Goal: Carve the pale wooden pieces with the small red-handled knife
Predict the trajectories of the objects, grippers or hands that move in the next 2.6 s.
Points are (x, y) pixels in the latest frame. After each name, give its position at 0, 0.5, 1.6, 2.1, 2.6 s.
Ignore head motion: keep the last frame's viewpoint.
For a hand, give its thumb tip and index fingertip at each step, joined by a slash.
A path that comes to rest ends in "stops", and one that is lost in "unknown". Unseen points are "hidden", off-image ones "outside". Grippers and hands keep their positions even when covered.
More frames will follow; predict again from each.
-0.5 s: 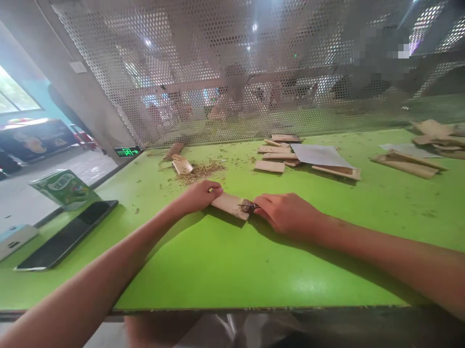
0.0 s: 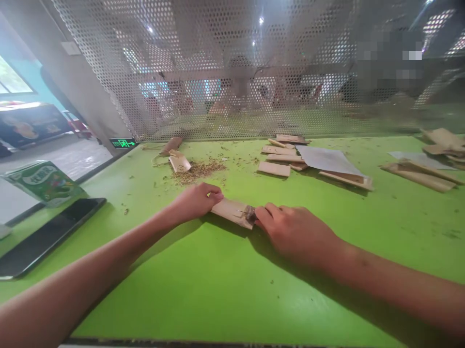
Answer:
small red-handled knife: (254, 217) (251, 217) (253, 205) (250, 218) (246, 221)
left hand: (222, 194)/(220, 202) (223, 194)/(217, 203) (222, 197)/(217, 204) (222, 200)/(211, 208) (219, 202)/(212, 208)
right hand: (263, 221)/(261, 221) (259, 223)/(262, 228) (254, 214)/(262, 218) (254, 226)/(261, 221) (257, 232)/(260, 234)

